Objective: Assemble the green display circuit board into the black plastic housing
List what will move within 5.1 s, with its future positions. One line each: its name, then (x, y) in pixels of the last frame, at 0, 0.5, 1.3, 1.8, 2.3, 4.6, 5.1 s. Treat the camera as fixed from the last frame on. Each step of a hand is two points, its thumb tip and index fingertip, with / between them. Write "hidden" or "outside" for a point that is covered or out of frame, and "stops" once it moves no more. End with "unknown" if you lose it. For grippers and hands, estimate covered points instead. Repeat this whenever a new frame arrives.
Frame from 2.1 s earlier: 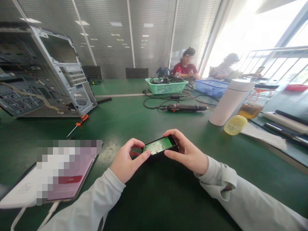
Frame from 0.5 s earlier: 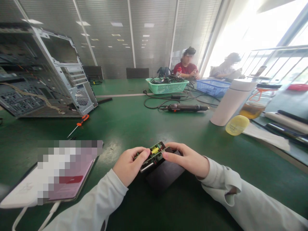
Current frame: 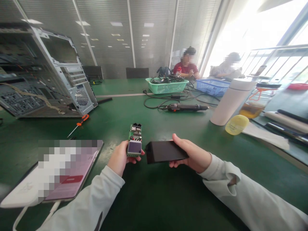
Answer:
green display circuit board: (135, 140) (137, 141) (139, 142) (138, 142) (142, 143) hidden hidden
black plastic housing: (166, 151) (168, 143) (217, 143) (244, 152) (284, 165) (284, 165) (245, 152)
left hand: (131, 141)/(141, 143) (135, 141)/(142, 146) (136, 141)/(143, 146) (136, 141)/(143, 145) (139, 143)/(151, 144) (139, 148)/(142, 136) (139, 148)/(141, 137)
right hand: (167, 133)/(161, 148) (172, 141)/(156, 150) (216, 149)/(224, 139) unknown

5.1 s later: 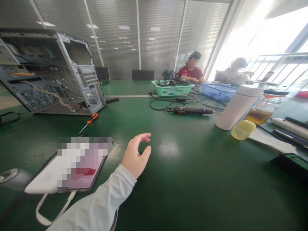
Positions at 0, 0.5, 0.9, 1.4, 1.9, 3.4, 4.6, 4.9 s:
green display circuit board: hidden (235, 145) (159, 149) (163, 141) (168, 152) (168, 147) (164, 154) (160, 155)
black plastic housing: (254, 154) (235, 149) (161, 151) (165, 148) (168, 152) (169, 149) (171, 162) (170, 169)
left hand: (148, 146)/(150, 136) (149, 147)/(151, 137) (154, 155)/(156, 134) (159, 152)/(158, 138) (152, 141)/(153, 158) (159, 151)/(158, 143) (166, 158)/(163, 152) (159, 148)/(159, 156)

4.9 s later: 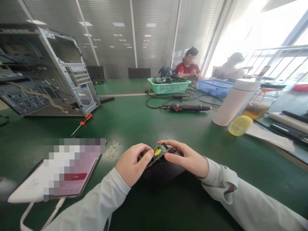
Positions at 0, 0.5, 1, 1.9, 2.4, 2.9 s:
green display circuit board: (154, 156) (140, 140) (139, 140) (138, 138) (138, 140) (139, 137)
black plastic housing: (164, 171) (170, 157) (170, 135) (229, 146) (246, 153) (278, 167)
left hand: (153, 149)/(153, 156) (137, 139)/(145, 144) (136, 135)/(146, 142) (131, 137)/(145, 140) (133, 138)/(147, 142) (134, 139)/(144, 139)
right hand: (163, 156)/(157, 146) (172, 135)/(162, 144) (176, 132)/(165, 148) (221, 151)/(226, 139) unknown

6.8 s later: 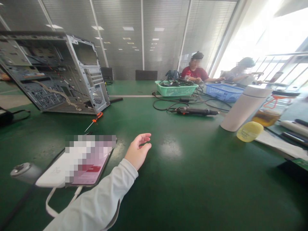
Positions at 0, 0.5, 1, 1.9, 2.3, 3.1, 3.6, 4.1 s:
green display circuit board: hidden hidden (232, 158) (160, 145) (163, 146) (169, 146) (167, 148) (166, 140)
black plastic housing: (295, 174) (259, 166) (234, 161) (163, 147) (163, 145) (170, 147) (167, 149) (167, 145)
left hand: (150, 144)/(151, 136) (150, 144)/(151, 136) (150, 144)/(151, 137) (149, 137)/(154, 137) (148, 135)/(153, 134) (155, 137)/(154, 145) (152, 139)/(153, 142) (160, 143)/(157, 136)

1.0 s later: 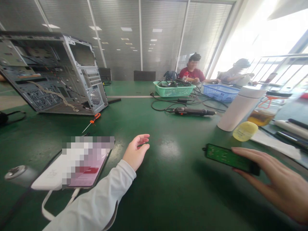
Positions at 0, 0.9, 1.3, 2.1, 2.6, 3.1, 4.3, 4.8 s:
green display circuit board: (228, 158) (158, 146) (161, 146) (167, 147) (165, 149) (164, 141) (163, 142) (160, 154)
black plastic housing: (231, 160) (163, 147) (163, 145) (170, 146) (168, 148) (169, 144) (170, 156) (173, 167)
left hand: (148, 145)/(150, 137) (147, 137)/(152, 138) (146, 136)/(151, 134) (153, 138)/(152, 145) (150, 140)/(151, 142) (158, 144)/(155, 137) (157, 136)/(152, 138) (161, 146)/(162, 154)
right hand: (234, 171)/(224, 154) (164, 154)/(165, 145) (166, 144)/(168, 144) (172, 144)/(159, 152) (170, 142)/(162, 151) (170, 150)/(168, 137) (170, 147)/(169, 145) (168, 155)/(163, 149)

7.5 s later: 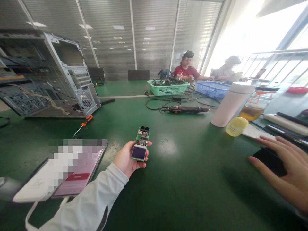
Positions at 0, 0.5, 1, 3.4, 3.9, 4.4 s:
green display circuit board: (141, 144) (155, 147) (163, 152) (282, 141) (264, 139) (244, 137)
black plastic housing: (272, 161) (272, 161) (272, 161) (272, 161) (259, 152) (244, 143)
left hand: (138, 142)/(151, 143) (156, 151)/(153, 142) (156, 156)/(157, 140) (139, 145)/(141, 137) (137, 144)/(139, 136) (137, 143)/(139, 137)
right hand: (252, 161)/(255, 139) (172, 159)/(166, 140) (166, 159)/(164, 149) (292, 148)/(291, 148) unknown

